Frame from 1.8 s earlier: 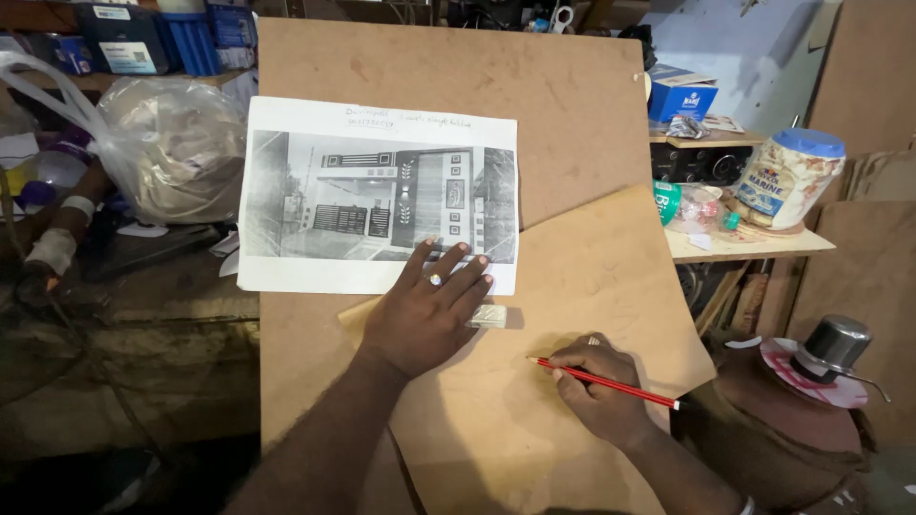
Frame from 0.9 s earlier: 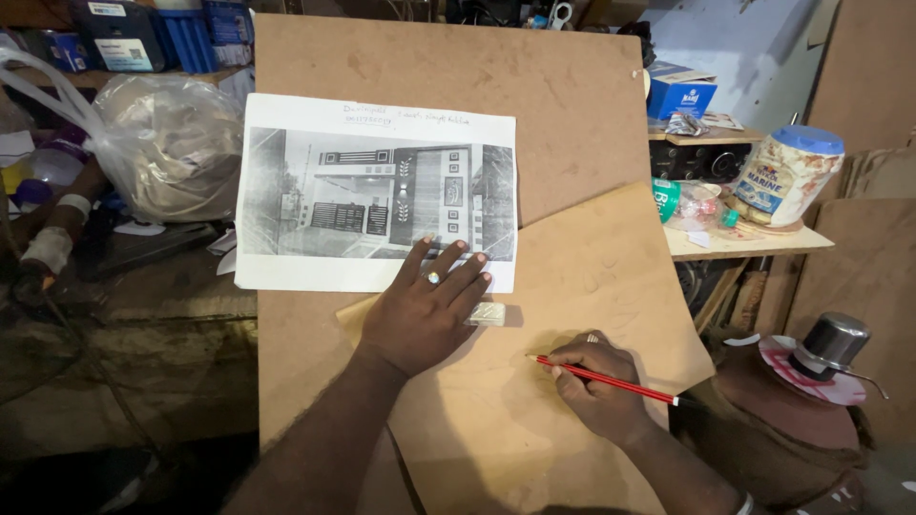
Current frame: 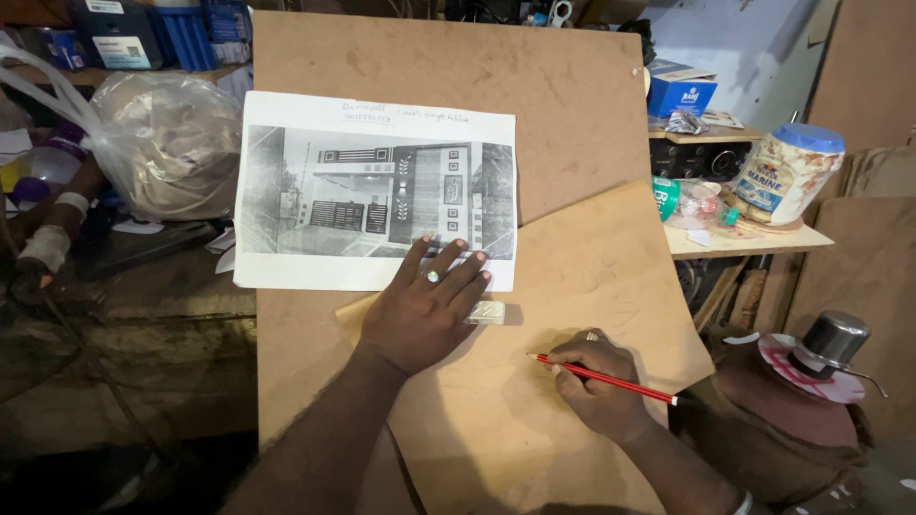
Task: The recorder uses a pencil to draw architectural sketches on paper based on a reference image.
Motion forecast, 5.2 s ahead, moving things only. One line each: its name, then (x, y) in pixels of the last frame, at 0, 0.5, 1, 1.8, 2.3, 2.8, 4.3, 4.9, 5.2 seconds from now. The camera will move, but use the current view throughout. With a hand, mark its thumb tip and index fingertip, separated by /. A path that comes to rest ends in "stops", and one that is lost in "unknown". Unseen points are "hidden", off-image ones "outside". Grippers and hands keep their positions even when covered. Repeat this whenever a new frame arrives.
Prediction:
right hand: (555, 369)/(555, 361) (559, 370)/(554, 361) (565, 368)/(557, 358) (561, 368)/(556, 360) (554, 361)/(553, 351) (556, 369)/(552, 360) (564, 340)/(565, 329) (557, 351)/(556, 341) (553, 354)/(554, 346)

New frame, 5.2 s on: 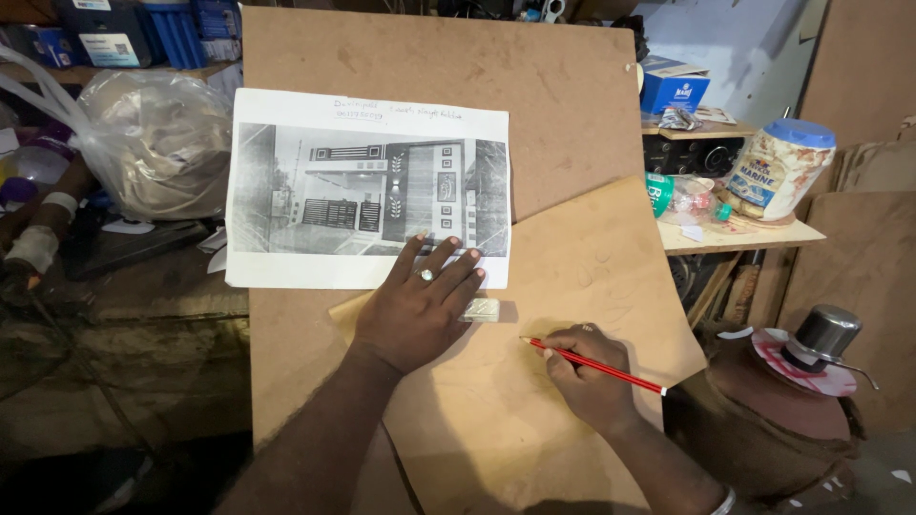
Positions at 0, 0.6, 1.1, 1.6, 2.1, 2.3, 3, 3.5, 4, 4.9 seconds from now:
red pencil: (597, 365) (599, 368) (604, 368) (609, 367) (612, 367) (612, 365) (607, 360) (608, 361) (612, 364) (633, 360)
right hand: (548, 350)/(549, 342) (550, 358)/(551, 354) (555, 360)/(554, 354) (560, 356)/(560, 351) (565, 350)/(565, 345) (563, 347)/(564, 342) (562, 337)/(562, 330) (562, 336)/(563, 329) (566, 346)/(564, 338) (574, 347)/(571, 345)

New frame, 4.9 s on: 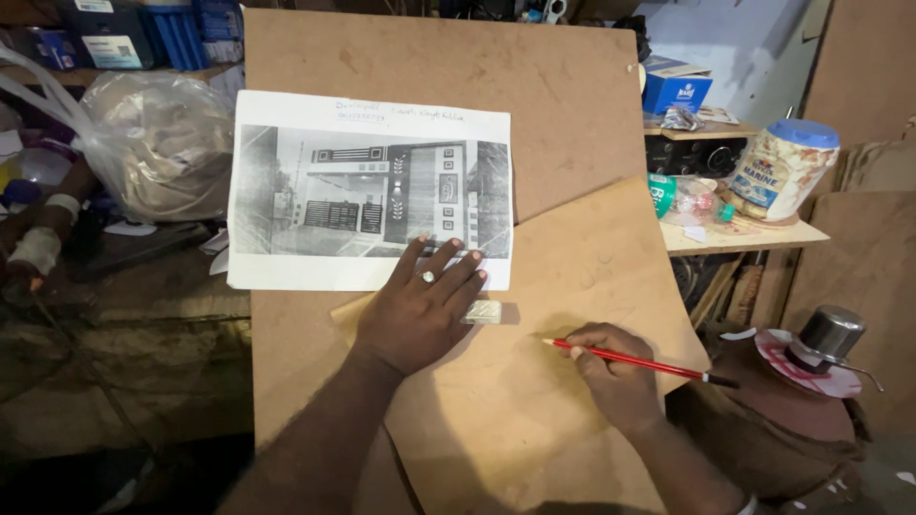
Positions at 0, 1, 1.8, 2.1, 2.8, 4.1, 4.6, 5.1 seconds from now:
right hand: (576, 349)/(573, 347) (580, 349)/(579, 341) (574, 352)/(575, 344) (577, 351)/(578, 342) (577, 350)/(577, 342) (580, 327)/(580, 319) (577, 337)/(577, 328) (575, 343)/(575, 336)

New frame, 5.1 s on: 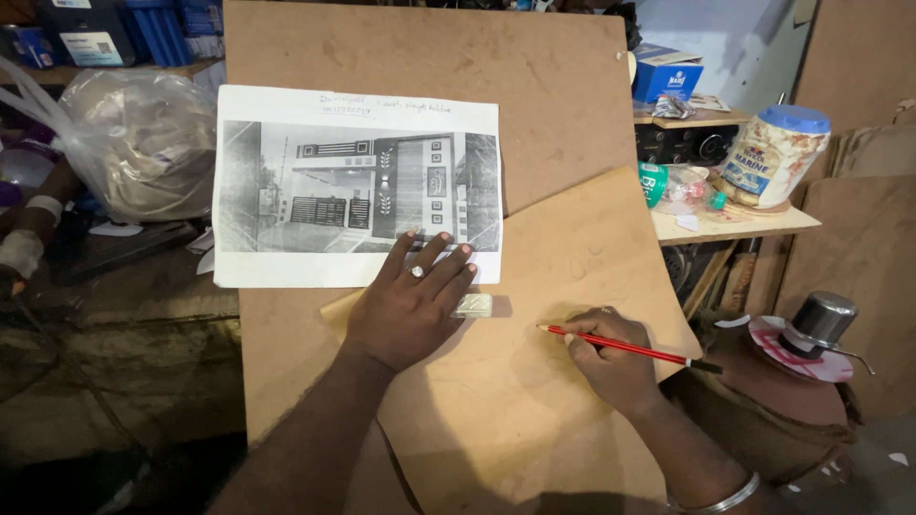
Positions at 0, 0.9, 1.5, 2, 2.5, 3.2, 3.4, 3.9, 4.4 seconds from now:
right hand: (569, 335)/(570, 328) (577, 342)/(573, 337) (580, 335)/(579, 334) (582, 327)/(581, 319) (578, 317)/(579, 310) (585, 327)/(581, 320) (584, 330)/(582, 323) (583, 336)/(580, 336) (575, 341)/(573, 337)

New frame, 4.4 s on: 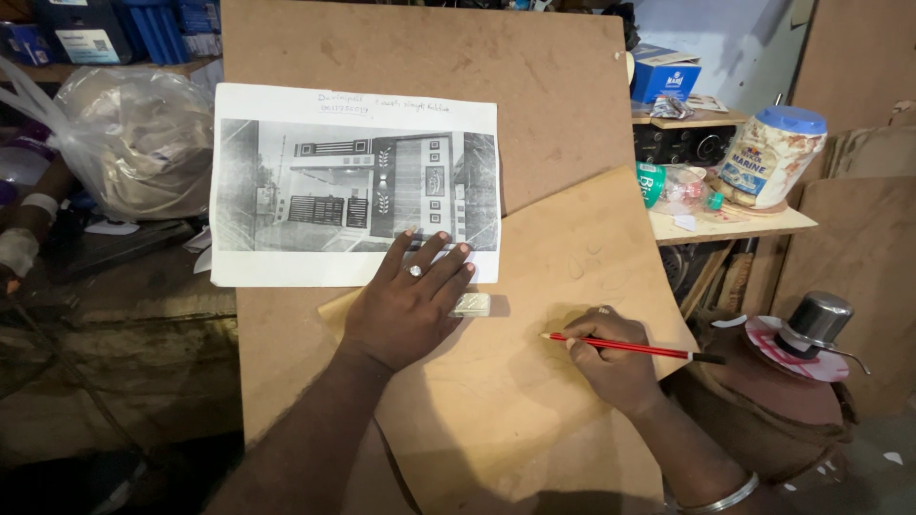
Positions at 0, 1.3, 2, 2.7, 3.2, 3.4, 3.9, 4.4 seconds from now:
red pencil: (631, 348) (624, 340) (620, 356) (625, 433) (613, 429) (603, 428) (587, 441) (588, 442)
white printout of a building photo: (356, 186) (357, 186) (358, 187) (384, 166) (357, 239) (368, 234) (377, 195) (380, 196)
tan drawing paper sheet: (515, 352) (515, 352) (517, 354) (497, 367) (487, 358) (485, 354) (467, 332) (468, 330)
small white eraser: (471, 305) (472, 304) (472, 306) (458, 307) (495, 330) (497, 330) (480, 308) (481, 309)
left hand: (458, 316)/(467, 266) (458, 312)/(467, 266) (458, 316)/(466, 268) (439, 315)/(463, 270) (478, 350)/(484, 295) (480, 343)/(489, 293) (464, 319)/(480, 275) (464, 314)/(481, 275)
right hand: (574, 340)/(571, 336) (574, 316)/(576, 308) (598, 322)/(607, 293) (592, 417)/(627, 367) (573, 440)/(603, 379) (563, 441)/(596, 383) (556, 441)/(579, 408) (559, 443)/(578, 412)

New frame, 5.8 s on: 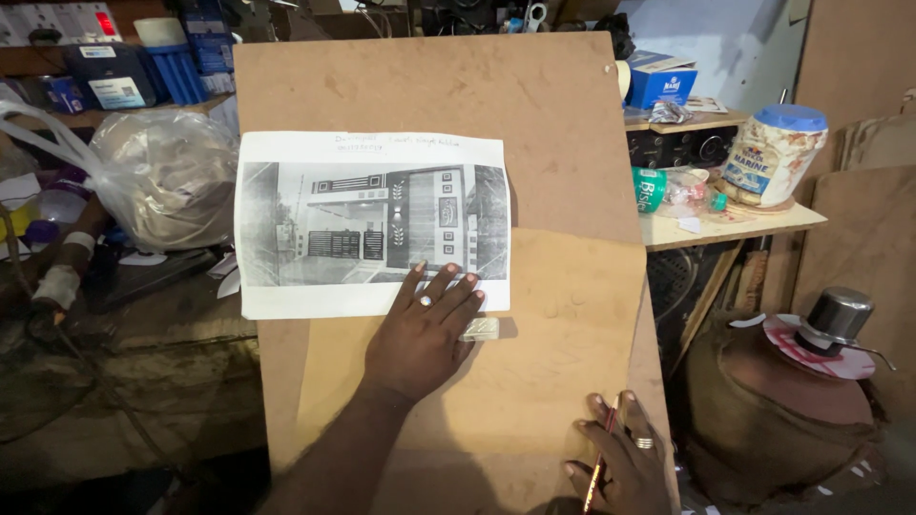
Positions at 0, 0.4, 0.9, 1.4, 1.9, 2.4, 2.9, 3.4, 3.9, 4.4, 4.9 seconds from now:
red pencil: (601, 461) (639, 443) (642, 427) (552, 457) (610, 417) (612, 397) (597, 384) (536, 367) (574, 339) (573, 328) (574, 321)
white printout of a building photo: (374, 223) (372, 223) (371, 224) (371, 222) (371, 223) (356, 228) (345, 233) (343, 237) (345, 230) (345, 230) (337, 225)
small white eraser: (479, 329) (480, 329) (479, 332) (478, 330) (478, 329) (474, 321) (475, 321) (499, 316) (552, 295) (550, 286) (550, 280)
left hand: (468, 339)/(480, 293) (465, 341)/(477, 294) (469, 340)/(478, 296) (468, 340)/(477, 294) (470, 339)/(476, 294) (461, 329)/(469, 288) (466, 323)/(467, 284) (479, 322)/(468, 280) (489, 336)/(468, 285) stops
right hand: (569, 465)/(584, 426) (616, 417)/(632, 388) (599, 390)/(593, 373) (518, 450)/(512, 443) (552, 408)/(538, 396) (562, 373)/(559, 361) (558, 353)/(553, 334) (514, 329)/(513, 309) (558, 308)/(564, 296) (553, 297)/(559, 287) (552, 290)/(562, 279)

